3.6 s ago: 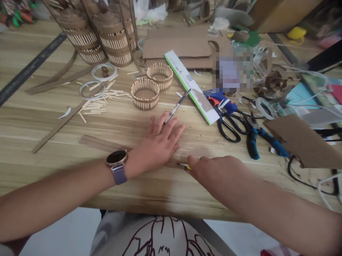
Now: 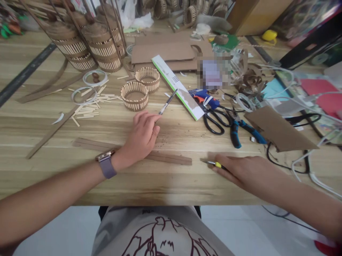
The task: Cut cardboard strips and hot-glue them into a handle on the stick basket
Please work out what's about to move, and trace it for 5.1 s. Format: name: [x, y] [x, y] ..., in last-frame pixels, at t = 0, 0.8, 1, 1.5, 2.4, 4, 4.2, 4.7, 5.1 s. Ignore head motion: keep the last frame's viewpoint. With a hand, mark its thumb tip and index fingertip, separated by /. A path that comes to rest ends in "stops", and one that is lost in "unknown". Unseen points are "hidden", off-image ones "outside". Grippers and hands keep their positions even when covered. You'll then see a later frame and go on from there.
yellow and black utility knife: hidden [167, 156] [164, 157] [184, 158] [218, 160] [213, 163] [228, 164] [203, 161] [221, 163]
left hand: [158, 126]/[163, 119] [149, 119]/[156, 116] [149, 119]/[156, 116] [150, 119]/[155, 116] [137, 120]/[144, 113] [150, 135]/[152, 120] stops

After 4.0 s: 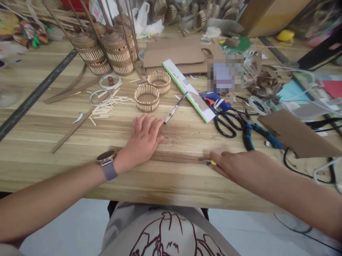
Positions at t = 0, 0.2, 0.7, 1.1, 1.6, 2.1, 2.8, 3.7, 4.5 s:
yellow and black utility knife: [224, 166] [240, 169] [215, 165] [234, 168] [245, 165] [174, 160] hidden [259, 170] [195, 159]
long scored cardboard strip: [155, 154] [155, 154] [155, 154] [155, 154] [155, 154] [155, 154] [155, 154] [169, 161] [151, 149]
left hand: [160, 136]/[162, 121] [161, 136]/[162, 121] [161, 136]/[163, 121] [161, 136]/[162, 121] [164, 129]/[166, 118] [150, 132]/[152, 119] [150, 133]/[154, 121] [168, 166]/[166, 164] [146, 149]/[145, 158]
right hand: [217, 164]/[219, 163] [230, 164]/[230, 163] [202, 161]/[206, 160] [220, 162]/[218, 161] [231, 162]/[239, 164] [168, 155]/[173, 156] unknown

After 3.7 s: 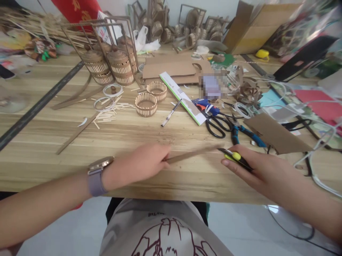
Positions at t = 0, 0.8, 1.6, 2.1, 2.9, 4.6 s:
yellow and black utility knife: [240, 161] [189, 156] [173, 152] [224, 166] [232, 152] [232, 152]
long scored cardboard strip: [167, 161] [149, 150] [150, 151] [149, 152] [153, 154] [153, 159]
left hand: [165, 163]/[163, 162] [146, 148]/[145, 156] [155, 133]/[154, 118] [154, 134]/[155, 119] [145, 151]/[142, 153] [151, 158]/[161, 158]
right hand: [222, 159]/[228, 160] [180, 159]/[180, 150] [180, 150]/[171, 153] [227, 163]/[221, 160] [189, 155]/[188, 149] [191, 156]/[188, 154]

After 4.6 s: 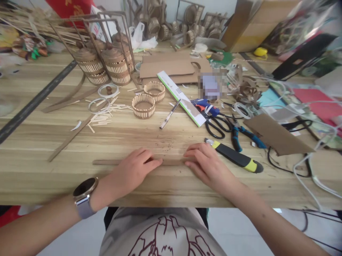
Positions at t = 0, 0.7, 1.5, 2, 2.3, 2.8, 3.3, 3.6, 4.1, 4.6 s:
yellow and black utility knife: [234, 156] [245, 153] [241, 176] [234, 173] [231, 174] [228, 175] [222, 159] [221, 160] [220, 160] [218, 159]
long scored cardboard strip: [152, 162] [152, 159] [145, 161] [146, 161] [146, 162] [146, 161] [147, 159] [148, 157] stops
left hand: [150, 163]/[161, 163] [153, 162]/[155, 157] [149, 165]/[153, 158] [156, 170]/[166, 160] [169, 191]/[183, 166] [166, 171]/[181, 159] [165, 154]/[183, 150] [174, 153]/[190, 150] [171, 150]/[195, 147] [174, 148]/[194, 143]
right hand: [191, 160]/[188, 158] [248, 154]/[235, 156] [239, 169]/[231, 178] [230, 182]/[227, 163] [232, 182]/[223, 166] [230, 182]/[219, 165] [224, 164]/[214, 151] [224, 165]/[214, 152] [222, 166]/[213, 153] [217, 166]/[207, 152]

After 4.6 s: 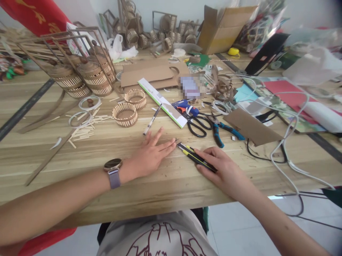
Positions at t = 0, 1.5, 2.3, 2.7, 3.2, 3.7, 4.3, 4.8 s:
yellow and black utility knife: [198, 159] [182, 172] [168, 183] [168, 182] [166, 184] [165, 183] [168, 161] [168, 165]
long scored cardboard strip: [134, 164] [134, 172] [133, 172] [135, 170] [135, 170] [135, 170] [137, 163] [138, 163]
left hand: [160, 153]/[178, 145] [154, 156]/[178, 151] [154, 154]/[178, 152] [143, 168]/[169, 156] [137, 170]/[164, 160] [138, 172]/[162, 158] [142, 165]/[159, 148] [140, 169]/[159, 146]
right hand: [200, 165]/[191, 153] [186, 180]/[177, 165] [173, 189]/[163, 173] [172, 189]/[164, 173] [169, 188]/[162, 173] [169, 189]/[161, 173] [172, 166]/[161, 156] [172, 168]/[161, 157]

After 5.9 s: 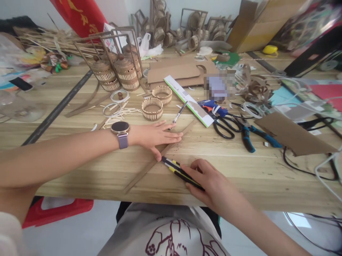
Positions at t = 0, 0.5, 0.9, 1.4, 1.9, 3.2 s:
yellow and black utility knife: [183, 174] [171, 185] [171, 188] [190, 184] [204, 180] [171, 161]
long scored cardboard strip: [162, 154] [162, 153] [162, 152] [164, 152] [156, 143] [146, 157]
left hand: [162, 161]/[182, 142] [162, 160]/[182, 141] [160, 160]/[181, 144] [162, 156]/[165, 146] [151, 144]/[151, 146] [139, 156]/[144, 155]
right hand: [190, 178]/[178, 166] [183, 193]/[169, 178] [182, 195]/[169, 179] [195, 191]/[185, 174] [209, 188]/[198, 168] [175, 168]/[169, 159]

